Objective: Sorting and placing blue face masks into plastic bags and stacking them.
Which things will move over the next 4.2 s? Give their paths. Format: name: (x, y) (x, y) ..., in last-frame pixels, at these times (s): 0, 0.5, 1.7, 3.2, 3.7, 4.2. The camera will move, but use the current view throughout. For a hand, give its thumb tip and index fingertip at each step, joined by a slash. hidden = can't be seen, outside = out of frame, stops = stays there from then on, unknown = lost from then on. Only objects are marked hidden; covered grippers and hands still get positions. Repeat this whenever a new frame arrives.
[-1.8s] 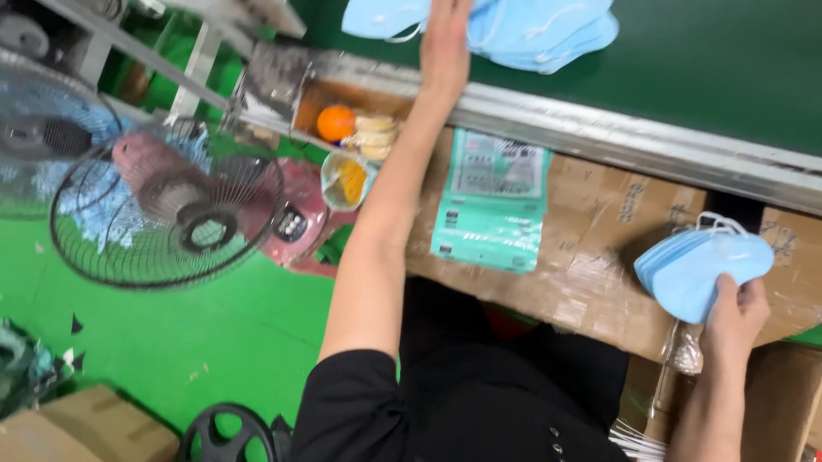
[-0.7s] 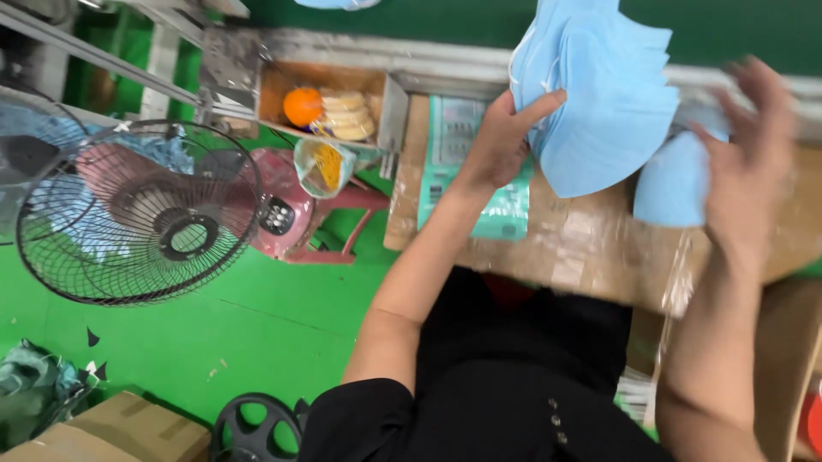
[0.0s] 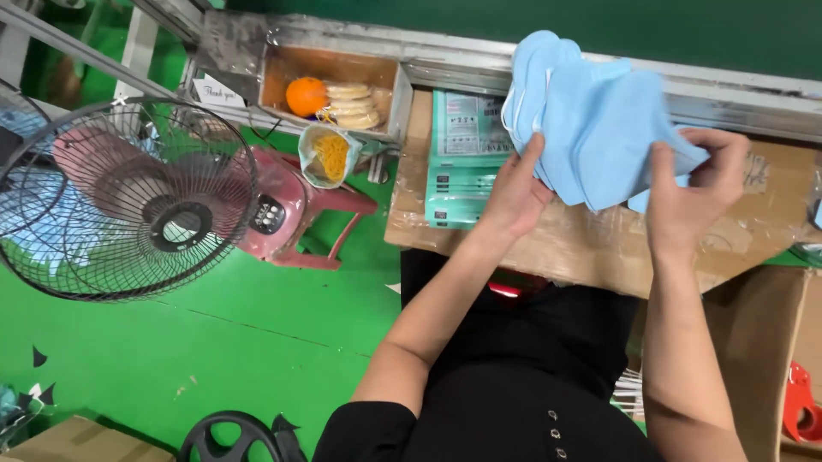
stack of blue face masks: (597, 126) (530, 93) (527, 111) (585, 149) (512, 160) (551, 167)
fanned bunch of blue face masks: hidden (622, 72) (689, 57) hidden hidden (738, 173)
left hand: (535, 141)/(556, 133) (506, 109)/(516, 106) (498, 124)/(509, 122) (556, 171)/(548, 149) (490, 180)/(485, 156) (527, 187)/(525, 168)
right hand: (659, 151)/(680, 145) (642, 87)/(661, 84) (763, 60)/(766, 51) unknown

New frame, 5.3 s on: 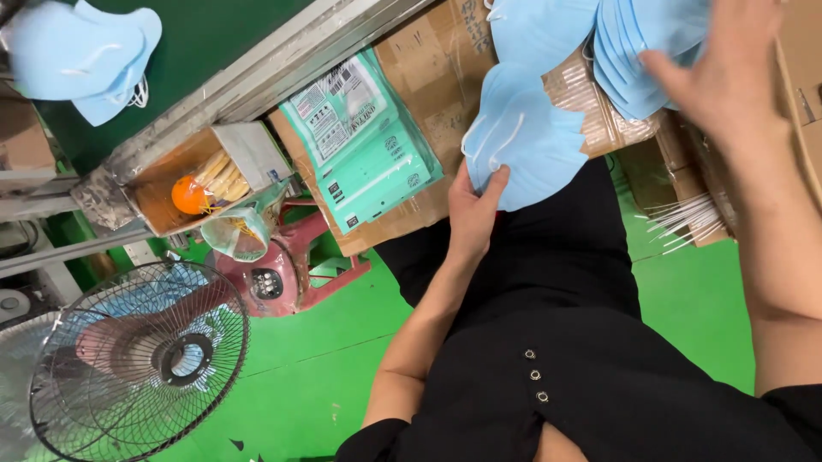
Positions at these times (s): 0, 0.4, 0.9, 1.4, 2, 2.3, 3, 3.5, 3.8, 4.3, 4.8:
stack of blue face masks: (524, 139) (517, 148) (526, 154) (472, 236) (478, 221) (510, 198) (536, 134) (524, 106) (452, 102) (382, 139) (396, 156)
fanned bunch of blue face masks: (649, 54) (623, 75) stops
small bunch of blue face masks: hidden (744, 5) (641, 60) (540, 115) (539, 121) (549, 99) hidden hidden hidden hidden hidden
teal printed plastic bag: (340, 115) (340, 115) (340, 115) (340, 115) (340, 115) (340, 115) (340, 115) (340, 115) (330, 125) (319, 125) (335, 105)
left hand: (504, 171)/(497, 146) (500, 177)/(493, 154) (505, 182)/(499, 159) (460, 265)/(450, 240) (464, 252)/(456, 226) (484, 228)/(484, 203) (537, 166)/(479, 96) (484, 157)/(435, 108) (351, 149)/(343, 145) (357, 133)/(358, 122) (339, 145)/(324, 143)
right hand: (671, 57)/(703, 5) (728, 17)/outside unknown

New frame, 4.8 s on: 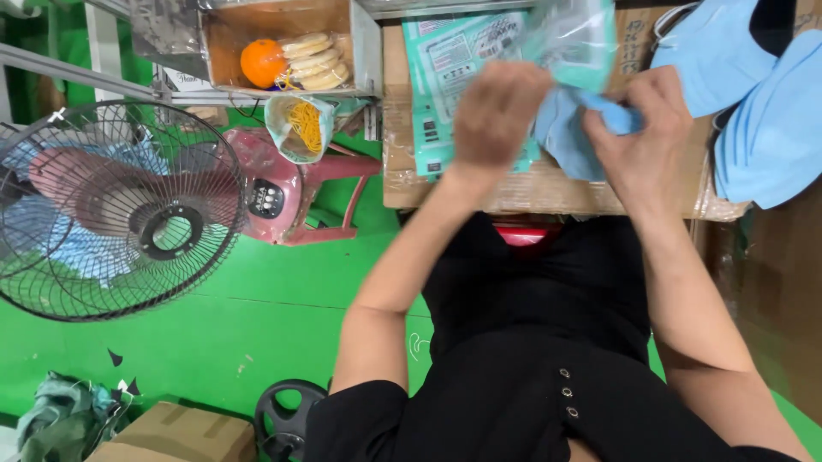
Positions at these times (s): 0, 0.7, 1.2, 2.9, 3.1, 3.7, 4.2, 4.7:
stack of blue face masks: (581, 128) (587, 81) (622, 102) hidden hidden hidden hidden hidden
teal printed plastic bag: (568, 45) (516, 48) (627, 91) hidden hidden hidden hidden hidden
stack of blue face masks: hidden hidden outside hidden outside (695, 132) (691, 146) (677, 119)
left hand: (544, 89)/(544, 78) (570, 113)/(551, 96) (655, 174)/(666, 146) unknown
right hand: (588, 118)/(606, 103) (631, 109)/(648, 79) (690, 125)/(720, 82) (781, 64)/(814, 36) (797, 42)/outside (660, 170)/(766, 82) (651, 178)/(768, 93) (677, 154)/(713, 120)

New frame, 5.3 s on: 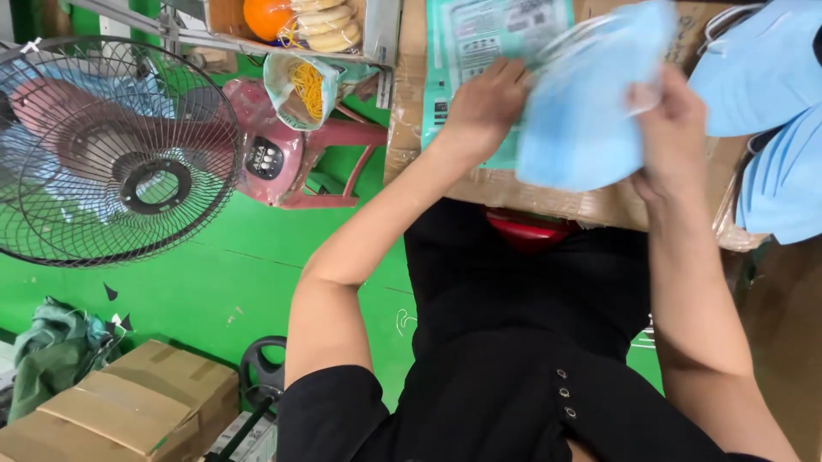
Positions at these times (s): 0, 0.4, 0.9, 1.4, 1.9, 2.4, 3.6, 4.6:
fanned bunch of blue face masks: (783, 180) (783, 180) (783, 180) (783, 180) (783, 180) (783, 180) outside (771, 169)
stack of blue face masks: (593, 103) (574, 140) (610, 119) (705, 44) (683, 137) (692, 199) hidden hidden
teal printed plastic bag: (495, 45) (564, 32) (610, 27) (711, 37) outside outside hidden hidden
left hand: (510, 102)/(520, 84) (532, 83)/(535, 65) (574, 118)/(557, 74) (655, 151)/(656, 151) (705, 128)/(729, 99) (652, 133)/(655, 125) (744, 189)/(723, 153) (693, 187)/(683, 173)
right hand: (629, 90)/(630, 66) (591, 119)/(608, 109) (631, 94)/(667, 65) (693, 104)/(692, 96) (758, 144)/(758, 137) outside outside outside

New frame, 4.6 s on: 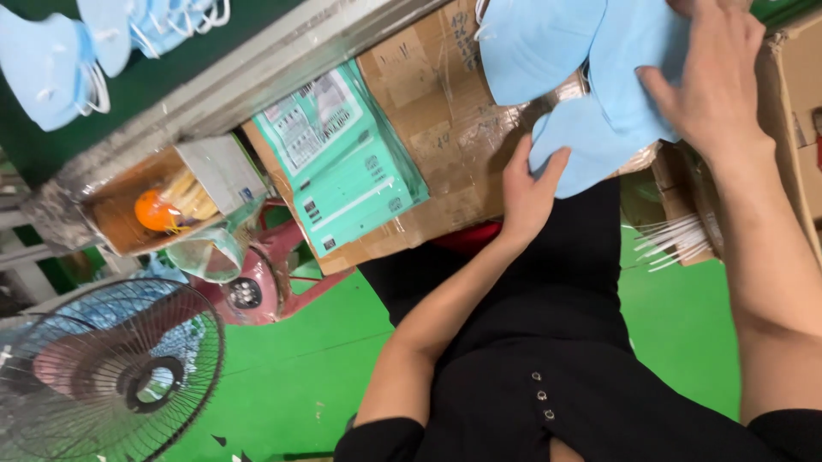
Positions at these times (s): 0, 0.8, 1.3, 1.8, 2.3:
fanned bunch of blue face masks: (616, 109) (568, 181) (561, 169) (542, 161) (532, 162)
left hand: (566, 152)/(557, 139) (535, 181)/(529, 138) (522, 171)/(530, 153) (500, 163)/(514, 147) (499, 151)/(525, 142)
right hand: (651, 67)/outside (653, 129)/(671, 113) (651, 127)/(670, 113) (655, 95)/(674, 42) (605, 124)/(642, 96)

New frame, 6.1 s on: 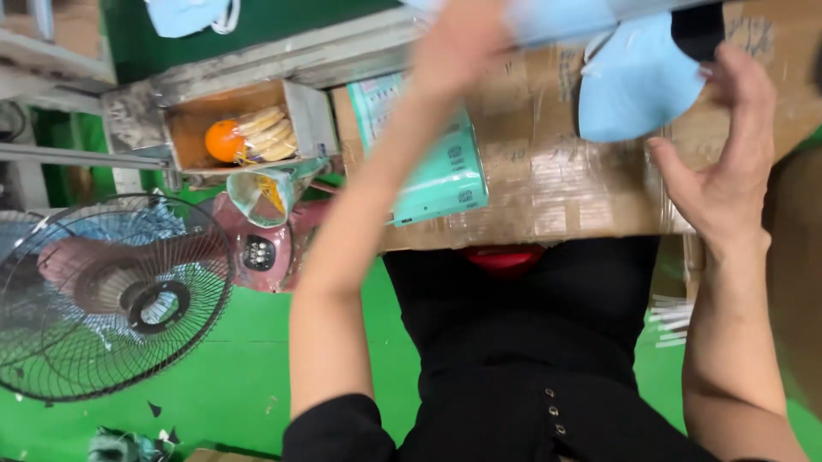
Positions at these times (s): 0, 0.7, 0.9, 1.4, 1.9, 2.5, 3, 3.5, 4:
stack of blue face masks: (546, 15) (609, 203) (606, 205) (607, 222) (622, 190) (463, 136) (471, 185) (503, 202) (534, 127)
teal printed plastic bag: (392, 122) (392, 122) (392, 122) (392, 122) (392, 122) (383, 119) (443, 130) (452, 127) (501, 147)
left hand: (547, 75)/(585, 36) (596, 233)/(587, 162) (595, 235)/(570, 147) (588, 238)/(568, 169) (521, 231)/(508, 187) (409, 129)/(417, 124) (431, 145)/(423, 143) (467, 186)/(455, 157) (521, 210)/(521, 193)
right hand: (651, 133)/(708, 63) (594, 229)/(670, 142) (586, 228)/(664, 146) (569, 242)/(637, 175) (639, 201)/(657, 176) (483, 126)/(478, 109) (482, 166)/(497, 158) (504, 168)/(536, 127) (538, 193)/(530, 185)

